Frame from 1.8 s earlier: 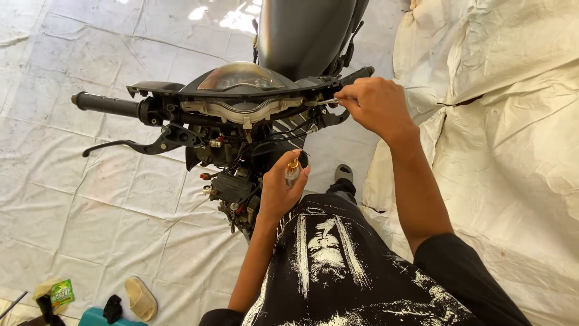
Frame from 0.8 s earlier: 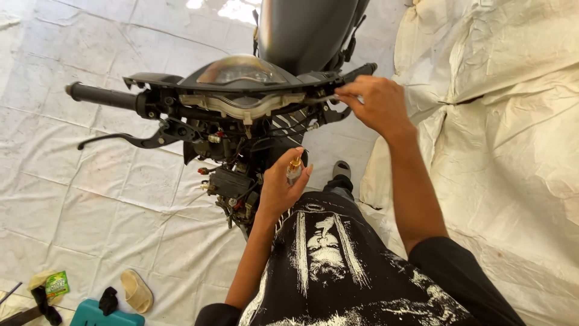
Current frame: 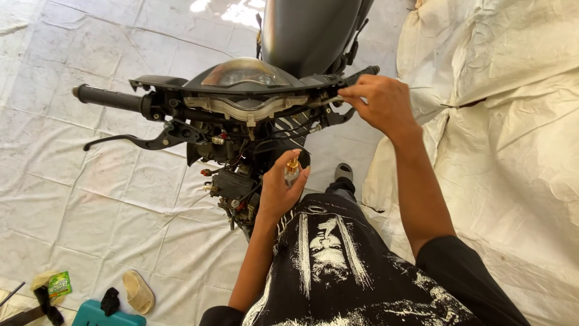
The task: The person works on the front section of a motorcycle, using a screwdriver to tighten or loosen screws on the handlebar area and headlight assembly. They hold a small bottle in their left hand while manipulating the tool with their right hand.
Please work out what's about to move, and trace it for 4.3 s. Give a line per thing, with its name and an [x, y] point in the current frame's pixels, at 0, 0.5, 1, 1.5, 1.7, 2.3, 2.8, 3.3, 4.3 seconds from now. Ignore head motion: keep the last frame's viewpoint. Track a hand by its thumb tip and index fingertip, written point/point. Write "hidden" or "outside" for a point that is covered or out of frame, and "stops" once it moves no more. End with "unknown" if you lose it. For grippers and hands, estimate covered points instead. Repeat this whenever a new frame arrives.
small clear spray bottle with gold top: [291, 170] [289, 168] [288, 168] [292, 168] [294, 169] [296, 170] [316, 150] [326, 144] [331, 141]
left hand: [308, 170]/[298, 151] [307, 168]/[295, 150] [305, 168]/[294, 148] [308, 169]/[298, 149] [311, 170]/[300, 150] [312, 170]/[303, 150] [331, 149]/[321, 129] [338, 141]/[325, 124] [337, 133]/[323, 125]
right hand: [343, 94]/[343, 97] [342, 93]/[341, 95] [346, 97]/[345, 97] [345, 102]/[343, 100] [349, 108]/[347, 105] [349, 111]/[345, 111] [353, 103]/[352, 109] [349, 94]/[358, 105] [350, 105]/[346, 108]

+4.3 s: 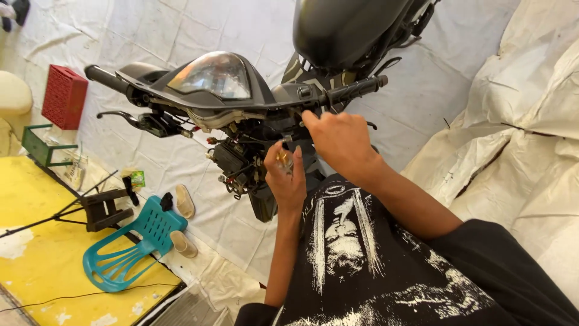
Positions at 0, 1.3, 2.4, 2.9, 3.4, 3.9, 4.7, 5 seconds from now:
small clear spray bottle with gold top: [284, 160] [270, 166] [256, 170] [276, 161] [272, 160] [267, 165] [249, 171] [247, 174]
small toothbrush-like brush: [302, 120] hidden [317, 138] [327, 162] [313, 149] [306, 147] [310, 135] [306, 134]
left hand: [296, 152]/[280, 143] [287, 162]/[269, 147] [270, 174]/[264, 154] [288, 162]/[285, 144] [284, 161]/[281, 146] [281, 170]/[276, 152] [265, 174]/[257, 156] [263, 178]/[254, 161]
right hand: [324, 123]/[318, 126] [304, 116]/[311, 125] [322, 152]/[329, 154] [328, 176]/[332, 176] [318, 163]/[321, 160] [306, 161]/[307, 165] [320, 146]/[325, 149] [323, 137]/[322, 150]

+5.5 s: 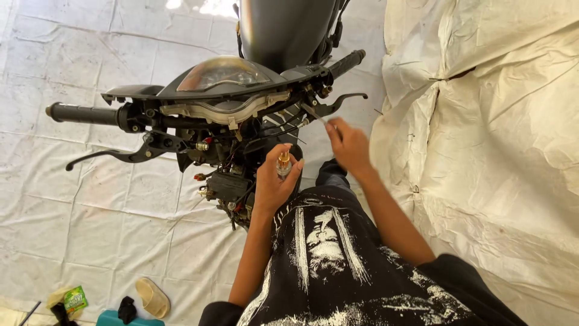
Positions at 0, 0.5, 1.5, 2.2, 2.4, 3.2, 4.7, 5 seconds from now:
small clear spray bottle with gold top: [283, 165] [287, 169] [292, 170] [295, 169] [294, 169] [299, 172] [314, 152] [304, 158]
small toothbrush-like brush: [320, 120] [327, 115] [326, 122] [324, 118] [330, 127] stops
left hand: [301, 163]/[289, 144] [304, 167]/[293, 149] [309, 171]/[301, 152] [311, 171]/[302, 152] [309, 170]/[301, 151] [316, 174]/[309, 155] [329, 151]/[318, 136] [319, 156]/[308, 139]
right hand: [329, 125]/[328, 127] [333, 123]/[326, 136] [332, 130]/[328, 142] [329, 125]/[325, 139] [334, 135]/[330, 148] [333, 135]/[328, 147] [335, 135]/[332, 142] [334, 135]/[331, 143]

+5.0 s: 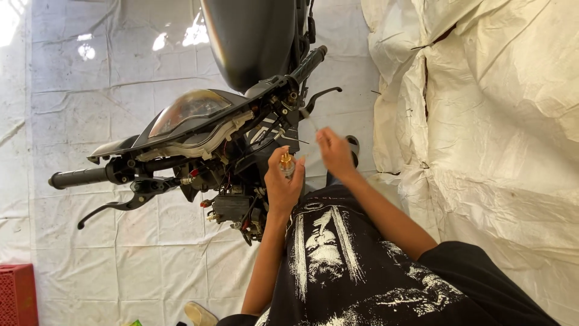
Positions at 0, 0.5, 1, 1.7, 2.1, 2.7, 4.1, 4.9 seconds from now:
small clear spray bottle with gold top: [287, 165] [283, 165] [283, 166] [288, 169] [290, 171] [285, 169] [300, 141] [307, 133]
small toothbrush-like brush: [313, 124] [324, 111] [311, 126] [316, 120] [322, 112] [322, 110] [317, 111] [328, 103]
left hand: [302, 160]/[286, 147] [297, 160]/[283, 146] [297, 159]/[284, 147] [303, 164]/[290, 151] [304, 166]/[292, 153] [299, 164]/[286, 152] [314, 136]/[299, 123] [321, 128]/[307, 115]
right hand: [317, 134]/[318, 141] [330, 120]/[330, 132] [315, 136]/[316, 146] [320, 129]/[323, 137] [327, 122]/[327, 133] [328, 118]/[329, 129] [320, 120]/[324, 130] [326, 112]/[322, 125]

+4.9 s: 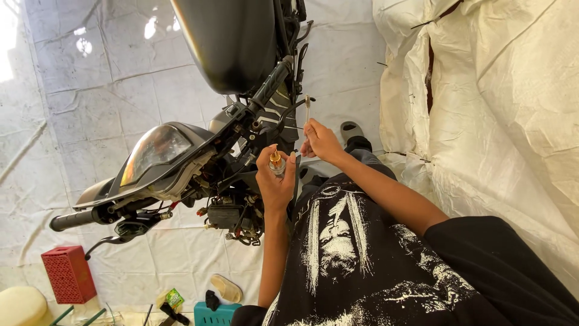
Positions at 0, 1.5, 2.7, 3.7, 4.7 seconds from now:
small clear spray bottle with gold top: [277, 163] [288, 144] [277, 162] [298, 154] [307, 143]
small toothbrush-like brush: [308, 114] [288, 124] [309, 108] [314, 94] [318, 102]
left hand: [292, 155]/[275, 146] [303, 135]/[288, 128] [287, 149]/[270, 149] [304, 139]/[290, 145] [316, 128]/[300, 133]
right hand: [305, 124]/[303, 137] [288, 142]/[292, 144] [319, 109]/[324, 115] [324, 90]/[332, 95] [328, 102]/[327, 104]

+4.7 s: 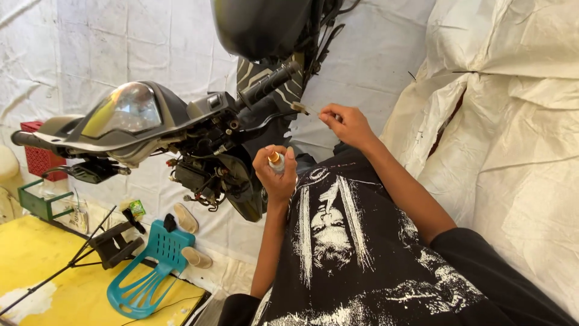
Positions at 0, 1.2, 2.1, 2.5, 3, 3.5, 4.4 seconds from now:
small clear spray bottle with gold top: [276, 161] [268, 176] [238, 175] [218, 180] [199, 187] [184, 177] [172, 195]
small toothbrush-like brush: [313, 112] [298, 111] [283, 113] [303, 111] [273, 131] [263, 145] [207, 149]
left hand: [291, 149]/[273, 150] [281, 163]/[261, 164] [253, 166]/[235, 162] [233, 172]/[215, 167] [215, 185]/[193, 170] [192, 171]/[173, 161] [182, 190]/[167, 180]
right hand: [322, 117]/[321, 119] [310, 108]/[318, 114] [291, 117]/[302, 118] [308, 115]/[318, 118] [278, 144]/[286, 146] [268, 159]/[270, 159] [217, 156]/[217, 158]

